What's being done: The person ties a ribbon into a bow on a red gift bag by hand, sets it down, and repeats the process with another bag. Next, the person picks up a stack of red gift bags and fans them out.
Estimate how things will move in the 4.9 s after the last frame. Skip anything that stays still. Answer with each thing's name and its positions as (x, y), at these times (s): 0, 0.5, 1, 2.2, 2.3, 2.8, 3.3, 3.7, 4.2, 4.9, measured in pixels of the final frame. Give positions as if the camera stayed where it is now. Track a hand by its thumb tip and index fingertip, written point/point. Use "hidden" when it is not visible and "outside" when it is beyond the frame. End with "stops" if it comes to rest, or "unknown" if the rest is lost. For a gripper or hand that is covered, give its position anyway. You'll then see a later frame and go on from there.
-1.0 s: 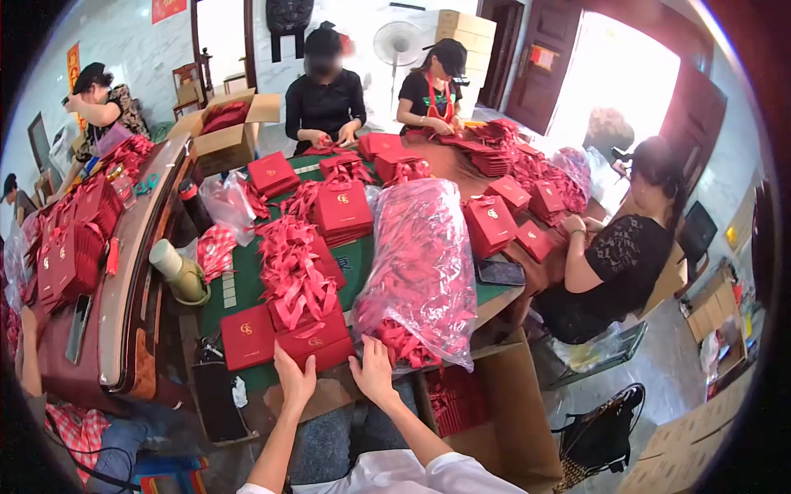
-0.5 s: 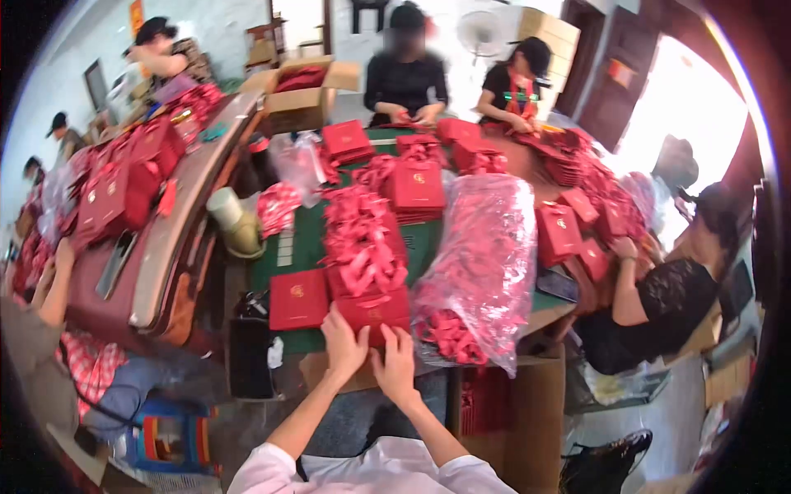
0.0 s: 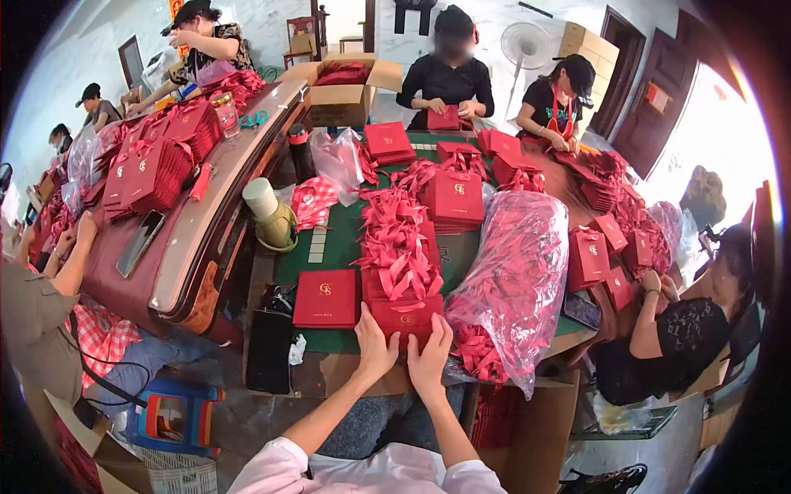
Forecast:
stack of red gift bags with ribbon handles: (404, 305) (405, 294) (404, 287) (407, 288) (407, 289) (405, 288) (407, 291) (395, 303) (385, 330) (367, 333)
left hand: (395, 335)/(362, 303) (400, 325)/(361, 287) (403, 317)/(361, 281) (402, 315)/(370, 280) (401, 316)/(369, 281) (400, 314)/(369, 278) (400, 308)/(380, 283) (379, 326)/(375, 302) (375, 362)/(374, 343) (358, 350)/(328, 323)
right hand: (413, 337)/(437, 314) (418, 319)/(442, 294) (417, 313)/(434, 286) (416, 314)/(430, 290) (417, 315)/(435, 288) (415, 311)/(437, 282) (415, 313)/(435, 285) (409, 327)/(438, 296) (408, 360)/(418, 329) (402, 372)/(405, 345)

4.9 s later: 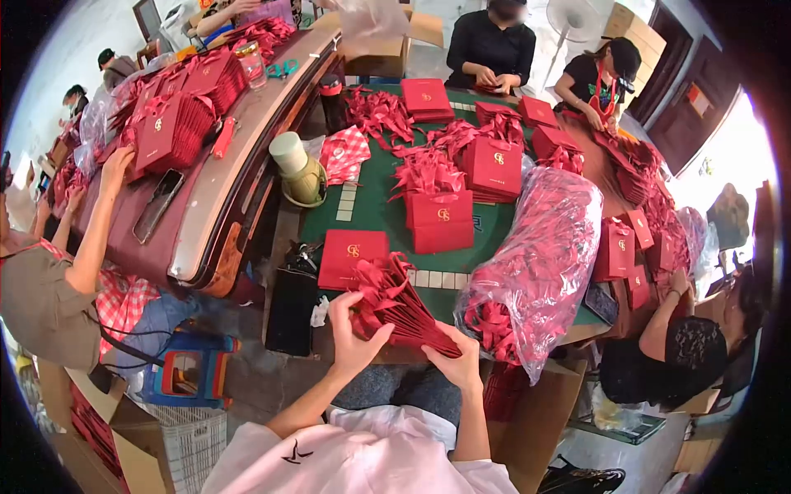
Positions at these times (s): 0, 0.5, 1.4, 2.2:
stack of red gift bags with ribbon handles: (398, 310) (395, 311) (413, 318) (410, 321)
left hand: (385, 323)/(357, 294) (355, 288)/(349, 279) (398, 358)/(393, 274) (399, 367)/(386, 281)
right hand: (425, 348)/(433, 320) (424, 350)/(432, 323) (426, 344)/(454, 322) (411, 353)/(451, 317)

